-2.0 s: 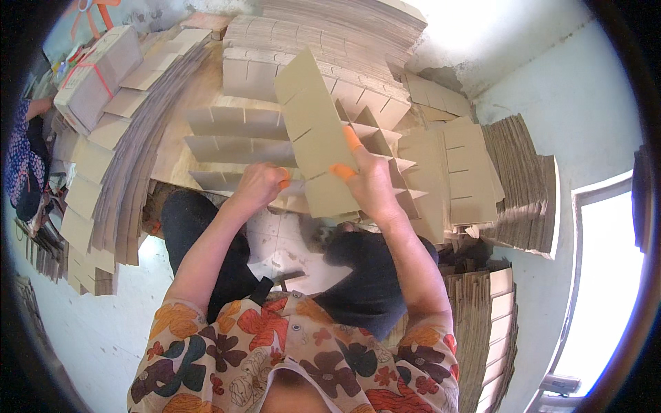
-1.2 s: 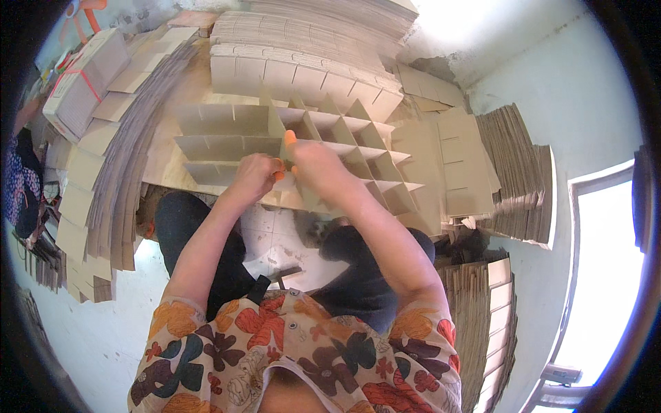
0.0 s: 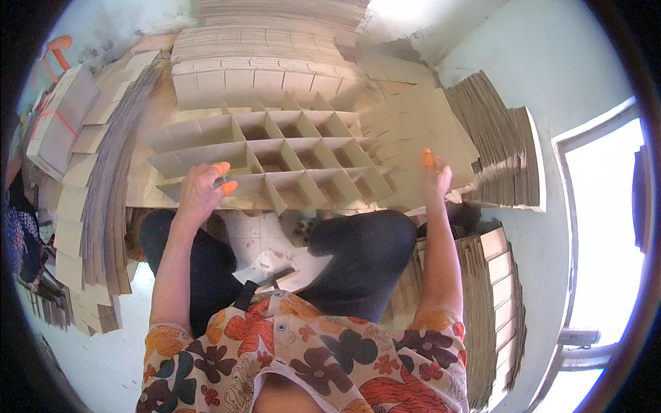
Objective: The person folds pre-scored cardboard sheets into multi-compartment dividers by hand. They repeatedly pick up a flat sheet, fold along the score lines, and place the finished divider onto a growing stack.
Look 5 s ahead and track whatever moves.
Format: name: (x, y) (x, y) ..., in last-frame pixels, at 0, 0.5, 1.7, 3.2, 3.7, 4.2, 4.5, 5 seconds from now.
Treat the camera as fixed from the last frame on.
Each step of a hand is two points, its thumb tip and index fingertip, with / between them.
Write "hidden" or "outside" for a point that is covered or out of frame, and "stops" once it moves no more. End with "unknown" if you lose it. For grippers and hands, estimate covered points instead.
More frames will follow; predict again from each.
cardboard divider grid: (268, 155) (218, 156) (262, 153) (289, 147) (247, 154) (243, 154) stops
short slotted cardboard strip: (251, 157) hidden (251, 134) hidden (238, 139) (220, 143) (215, 155) hidden
short slotted cardboard strip: (426, 139) (242, 131) (210, 161) hidden (200, 174) (175, 136) (183, 144) hidden
short slotted cardboard strip: hidden (429, 136) (429, 136) (187, 131) (178, 146) (181, 150) (183, 164) hidden
left hand: (230, 185)/(225, 166) (214, 185)/(212, 181) (212, 180)/(212, 178) (186, 186)/(183, 178) (186, 184)/(185, 177) (186, 181)/(185, 175) (189, 187)/(183, 167) (207, 147)/(217, 132)
right hand: (424, 153)/(432, 159) (281, 140)/(286, 102) (223, 171)/(233, 165) (209, 147)/(213, 105) (197, 155)/(192, 135) (192, 166)/(196, 160) (216, 136)/(224, 128) (281, 178)/(279, 160)

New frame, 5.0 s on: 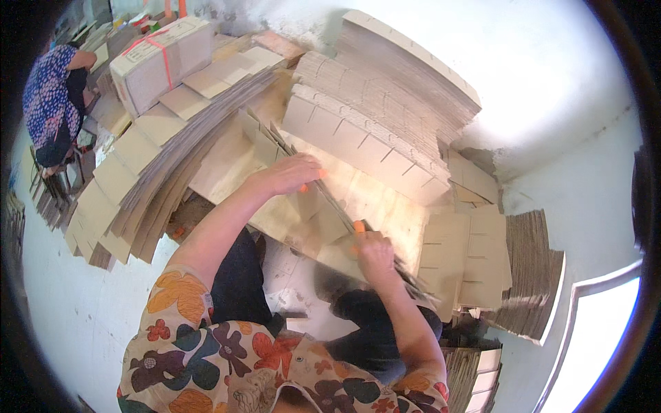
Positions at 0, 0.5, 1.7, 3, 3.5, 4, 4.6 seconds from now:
cardboard divider grid: (333, 206) (248, 79) (200, 110) (200, 110) hidden hidden hidden
short slotted cardboard strip: (485, 258) (485, 258) (536, 233) (442, 186) (448, 185) (439, 192) (437, 197)
long slotted cardboard strip: hidden (401, 171) (408, 165) (407, 196) (401, 212) (396, 217) (394, 221)
long slotted cardboard strip: hidden hidden hidden (386, 155) (375, 151) (402, 175) (399, 197)
long slotted cardboard strip: hidden hidden hidden hidden hidden (386, 151) (372, 150)
left hand: (301, 181)/(317, 174) (168, 140)/(180, 118) (391, 177)/(394, 161) (422, 219)/(426, 209) (412, 169)/(417, 167) (425, 194)/(429, 194) (411, 165)/(417, 162)
right hand: (355, 244)/(360, 228) (442, 266)/(452, 243) (504, 264)/(522, 263) (428, 234)/(449, 215) (427, 237)/(450, 220) (424, 242)/(444, 220) (421, 249)/(444, 227)

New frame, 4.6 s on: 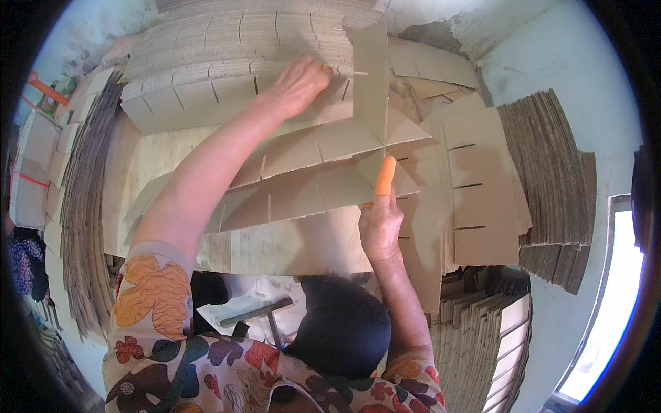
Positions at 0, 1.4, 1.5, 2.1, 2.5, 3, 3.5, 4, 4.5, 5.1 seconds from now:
short slotted cardboard strip: (372, 114) (370, 135) (372, 135) (352, 172) (359, 199) (356, 211) (355, 202) (353, 192) (351, 182) (351, 182)
long slotted cardboard strip: (289, 198) (287, 228) (288, 228) (273, 256) (263, 257) (250, 246) (237, 235) (230, 234) (234, 232) (238, 234)
long slotted cardboard strip: (284, 155) (284, 180) (284, 181) (267, 196) (258, 196) (240, 197) (224, 184) (222, 183) (219, 181) (231, 180)
long slotted cardboard strip: (238, 98) (265, 117) (265, 117) (253, 149) (243, 151) (221, 159) (203, 156) stops
short slotted cardboard strip: (480, 186) (480, 186) (480, 186) (480, 186) (480, 186) (483, 186) (378, 170) (338, 178) (327, 189) (320, 193)
left hand: (313, 85)/(319, 76) (322, 106)/(330, 100) (323, 109)/(331, 103) (309, 141)/(310, 134) (263, 152)/(261, 127) (257, 254)/(250, 225) (254, 234)/(246, 230) (258, 230)/(252, 227) (264, 230)/(255, 225) (277, 235)/(260, 229)
right hand: (372, 203)/(391, 164) (379, 236)/(395, 189) (379, 238)/(396, 191) (367, 244)/(373, 209) (422, 263)/(453, 246) (443, 242)/(452, 248) (412, 215)/(433, 187) (364, 199)/(382, 186) (345, 204)/(346, 184) (340, 229)/(345, 183)

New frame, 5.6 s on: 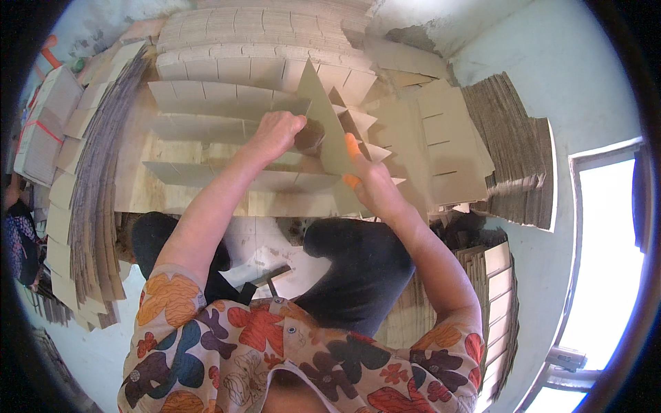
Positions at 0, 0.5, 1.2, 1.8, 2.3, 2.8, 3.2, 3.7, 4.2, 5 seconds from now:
short slotted cardboard strip: (348, 122) (348, 122) (348, 122) (348, 122) (368, 155) (366, 155) (359, 148) (359, 148) (359, 148) hidden
long slotted cardboard strip: (263, 179) (259, 181) (259, 178) (258, 176) (273, 169) (276, 168) (276, 166) (276, 167) (265, 163) (252, 161)
long slotted cardboard strip: (253, 130) (257, 131) (257, 131) (257, 131) (271, 136) (269, 135) (245, 135) stops
short slotted cardboard strip: (328, 134) (326, 137) (328, 134) (323, 133) (325, 155) (324, 150) stops
short slotted cardboard strip: (450, 142) (450, 142) (450, 142) (450, 142) (450, 142) (450, 142) (450, 142) (450, 142) (439, 124) (400, 124)
bunch of slotted cardboard strips: hidden hidden hidden hidden hidden hidden (424, 145) (424, 147) (426, 139) (326, 159)
left hand: (291, 129)/(293, 129) (310, 172)/(311, 162) (303, 166)/(301, 165) (304, 163)/(300, 162) (355, 165)/(361, 131) (343, 159)/(352, 129) (304, 164)/(310, 140) (300, 167)/(305, 144) (266, 165)/(272, 143) (266, 166)/(267, 146)
right hand: (348, 179)/(352, 136) (346, 169)/(339, 130) (347, 178)/(352, 170) (352, 183)/(351, 175) (404, 195)/(414, 183) (411, 207)/(433, 195) (408, 200)/(426, 188) (408, 179)/(423, 171) (450, 154)/(467, 149) (430, 138)/(428, 135)

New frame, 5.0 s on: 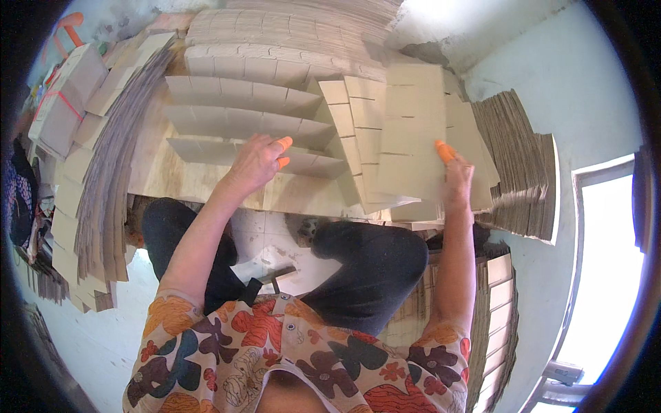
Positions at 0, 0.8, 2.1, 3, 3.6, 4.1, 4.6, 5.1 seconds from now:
long slotted cardboard strip: (271, 157) (265, 158) (265, 159) (268, 174) (270, 174) (260, 174) stops
short slotted cardboard strip: (413, 132) (328, 114) (306, 134) (305, 151) (305, 151) hidden hidden hidden
short slotted cardboard strip: (367, 134) (367, 134) (367, 134) (367, 134) (401, 128) (301, 112) (284, 123) (273, 129)
left hand: (285, 162)/(288, 143) (284, 157)/(284, 157) (288, 157)/(290, 152) (291, 171)/(291, 161) (277, 173)/(273, 154) (254, 172)/(254, 168) (257, 170)/(258, 165) (257, 167)/(259, 163)
right hand: (440, 147)/(439, 144) (349, 127)/(356, 108) (322, 138)/(324, 127) (351, 161)/(350, 151) (425, 151)/(432, 150) (325, 140)/(333, 105) (308, 141)/(307, 109) (290, 150)/(289, 131)

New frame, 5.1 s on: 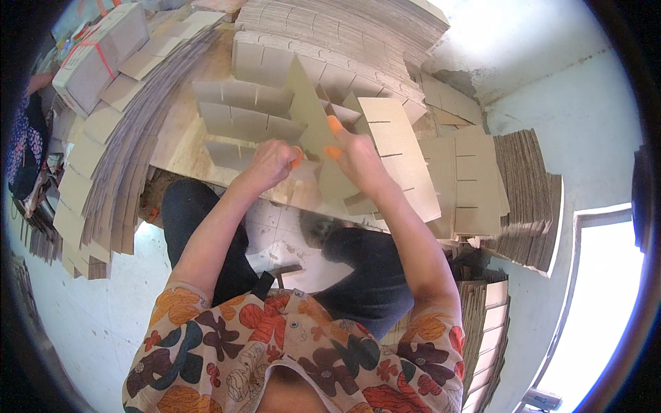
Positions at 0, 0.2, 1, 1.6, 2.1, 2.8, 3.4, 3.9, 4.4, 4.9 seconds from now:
long slotted cardboard strip: (294, 165) (296, 165) (304, 171) (307, 169) (280, 166) (275, 163) (282, 159) (291, 167) (295, 167) (279, 165)
long slotted cardboard strip: (279, 128) (279, 128) (290, 136) (292, 133) (275, 133) (265, 127) (274, 128) (287, 137) (289, 138) (280, 134)
long slotted cardboard strip: (274, 100) (274, 100) (291, 110) (292, 108) (267, 102) (254, 96) (274, 100) (288, 106) (291, 108) (279, 105)
short slotted cardboard strip: hidden hidden (343, 155) (348, 154) hidden hidden (340, 141) (345, 151) (350, 154) (343, 152)
short slotted cardboard strip: (315, 129) (314, 131) (306, 146) (309, 146) hidden hidden (308, 134) (309, 145) stops
short slotted cardboard strip: (401, 157) (401, 157) (401, 164) (435, 153) (315, 114) (270, 114) (263, 128) (268, 135) (277, 147) (268, 146)
short slotted cardboard strip: hidden hidden hidden (400, 161) (400, 161) (400, 161) (400, 161) (400, 159) (430, 159) (412, 139)
bunch of slotted cardboard strips: hidden hidden hidden hidden hidden hidden hidden hidden (398, 156) (369, 156)
left hand: (292, 163)/(295, 159) (294, 162)/(296, 158) (302, 176)/(319, 152) (303, 170)/(316, 137) (261, 159)/(263, 153) (264, 158)/(264, 155) (264, 156)/(263, 154) (269, 165)/(284, 136) (257, 164)/(264, 129) (234, 158)/(232, 125)
right hand: (332, 152)/(333, 134) (333, 154)/(334, 146) (422, 172)/(434, 169) (456, 164)/(453, 164) (343, 125)/(358, 97) (307, 123)/(313, 105) (281, 134)/(284, 125) (403, 143)/(419, 132) (442, 170)/(441, 176) (437, 144)/(433, 148)

